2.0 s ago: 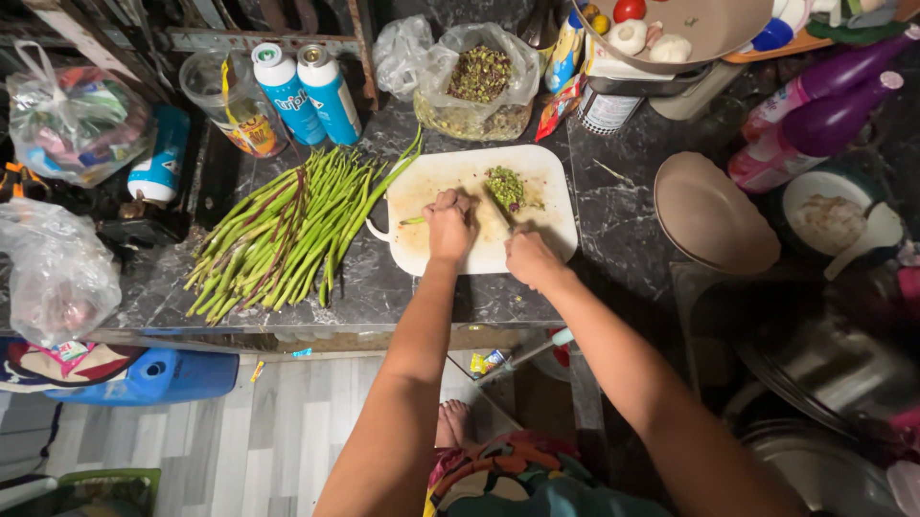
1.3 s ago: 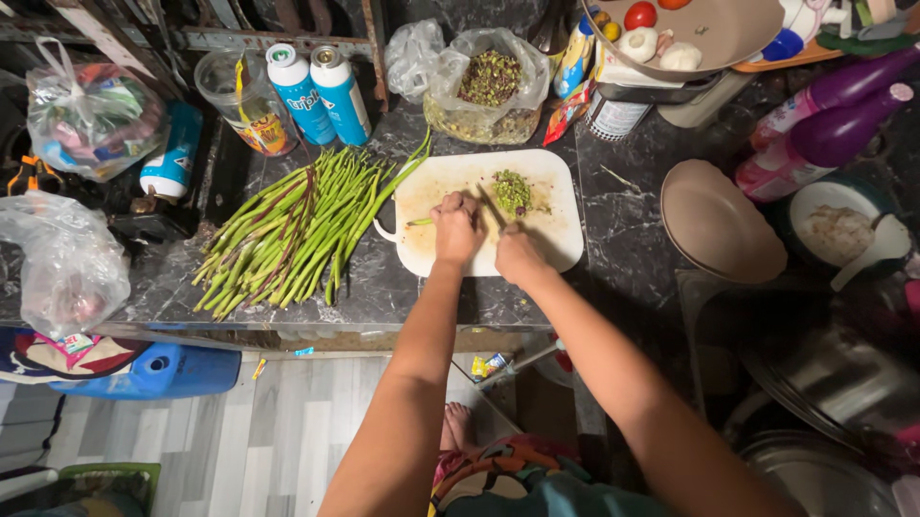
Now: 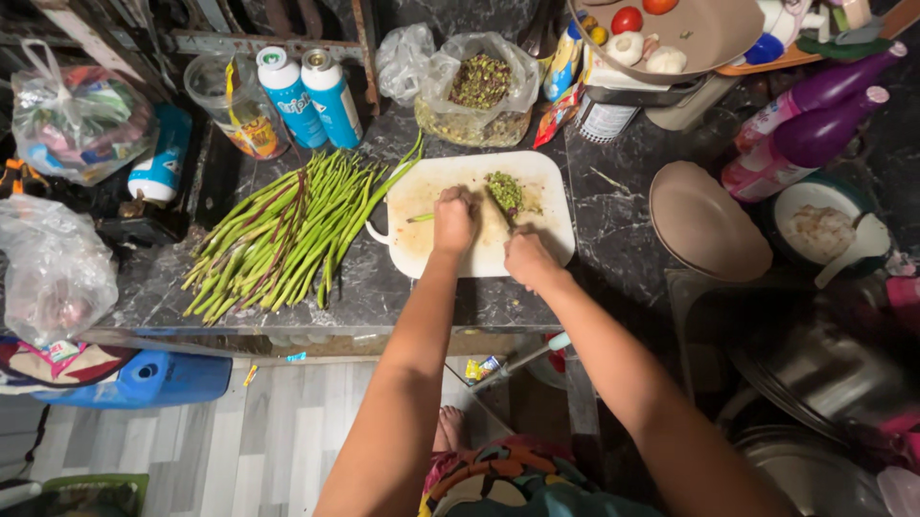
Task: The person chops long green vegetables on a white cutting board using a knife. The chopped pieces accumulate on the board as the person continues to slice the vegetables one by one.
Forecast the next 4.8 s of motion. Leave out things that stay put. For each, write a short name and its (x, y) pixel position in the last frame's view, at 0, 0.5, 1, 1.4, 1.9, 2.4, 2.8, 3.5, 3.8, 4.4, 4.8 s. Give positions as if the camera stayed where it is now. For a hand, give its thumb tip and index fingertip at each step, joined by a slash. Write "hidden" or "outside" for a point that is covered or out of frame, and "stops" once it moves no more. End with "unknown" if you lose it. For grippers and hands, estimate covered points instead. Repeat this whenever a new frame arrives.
kitchen knife: (500, 213) (486, 202) (496, 209) (485, 212) (491, 212) (488, 211) (480, 195) (486, 211) (476, 195) (485, 212) (477, 195)
right hand: (508, 248)/(513, 253) (499, 239)/(504, 228) (511, 252)/(511, 253) (500, 253)/(507, 240) (500, 244)/(512, 232) (496, 254)/(497, 262) (488, 234)/(497, 231) (496, 254)/(498, 254) (488, 236)/(498, 225) (494, 253)/(501, 248) (489, 238)/(499, 223)

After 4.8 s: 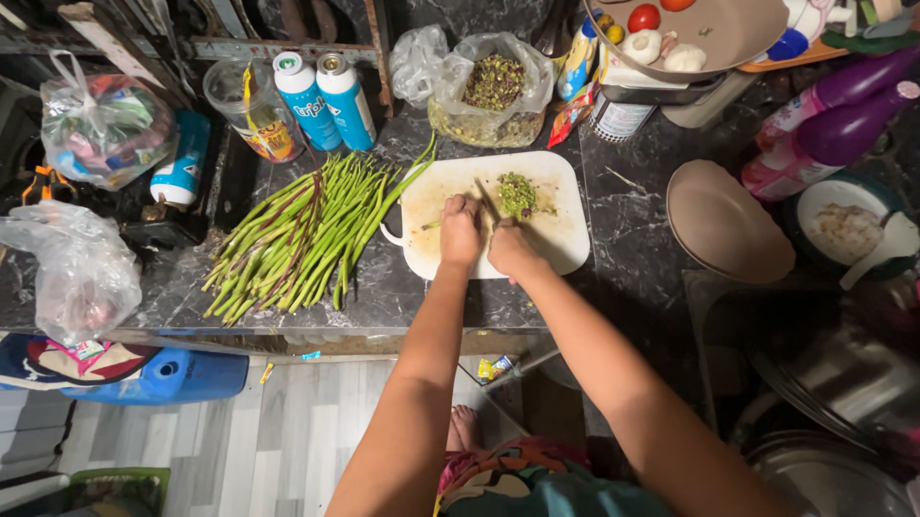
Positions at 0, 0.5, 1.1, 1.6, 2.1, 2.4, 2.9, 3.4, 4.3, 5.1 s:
kitchen knife: (489, 203) (513, 211) (502, 207) (510, 213) (498, 211) (498, 208) (499, 217) (490, 202) (488, 203) (492, 216)
long green bean stalks: (438, 223) (483, 211) stops
right hand: (500, 245)/(511, 230) (520, 252)/(521, 249) (511, 250)/(511, 255) (520, 255)/(522, 255) (506, 247)/(515, 251) (505, 247)/(514, 241) (507, 254)/(506, 262) (502, 246)/(509, 237) (502, 245)/(507, 246) (507, 258)/(513, 251)

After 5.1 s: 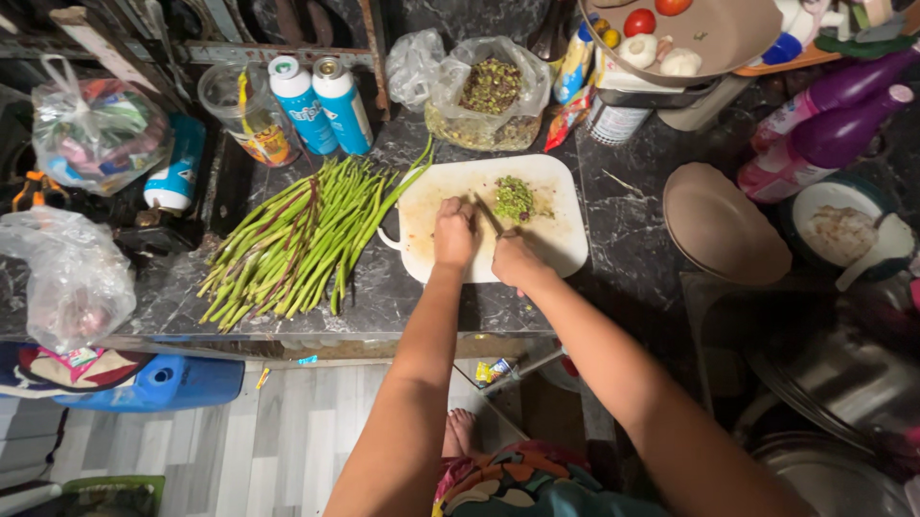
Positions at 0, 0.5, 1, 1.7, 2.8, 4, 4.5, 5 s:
kitchen knife: (490, 217) (499, 219) (487, 215) (498, 218) (492, 222) (509, 209) (484, 199) (501, 206)
right hand: (505, 259)/(511, 252) (512, 266)/(511, 272) (495, 257)/(507, 246) (511, 266)/(507, 269) (503, 260)/(508, 264) (506, 241)/(517, 245) (490, 225)/(495, 233) (504, 231)/(519, 229)

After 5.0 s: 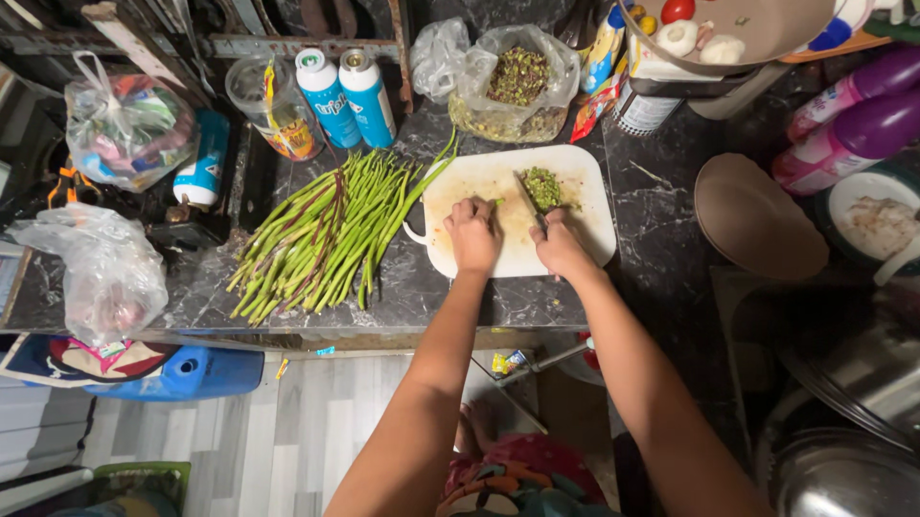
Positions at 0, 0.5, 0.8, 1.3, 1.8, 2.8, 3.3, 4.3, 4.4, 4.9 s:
long green bean stalks: (492, 205) (501, 209) (506, 204) stops
left hand: (493, 215)/(495, 204) (500, 216)/(503, 207) (505, 215)/(509, 202) stops
right hand: (532, 228)/(546, 226) (543, 249)/(541, 218) (543, 245)/(540, 209) (536, 239)/(545, 230) (536, 234)/(538, 221) (533, 232)/(536, 221) (556, 246)/(552, 227) (548, 251)/(550, 227) (547, 247)/(555, 231) (535, 238)/(541, 225)

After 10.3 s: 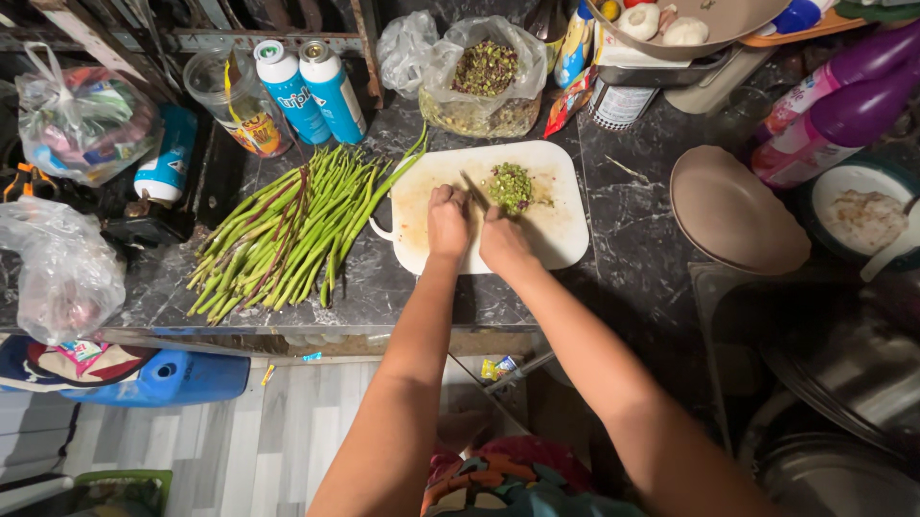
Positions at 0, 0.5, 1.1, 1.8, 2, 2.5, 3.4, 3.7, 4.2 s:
kitchen knife: (476, 192) (501, 197) (488, 202) (492, 203) (484, 202) (477, 189) (474, 190) (505, 203) (493, 204)
right hand: (494, 232)/(498, 216) (511, 235)/(522, 220) (501, 240)/(511, 220) (508, 241)/(517, 226) (502, 242)/(509, 224) (497, 228)/(500, 214) (494, 231)/(499, 212) (512, 240)/(526, 224) (505, 245)/(516, 222)

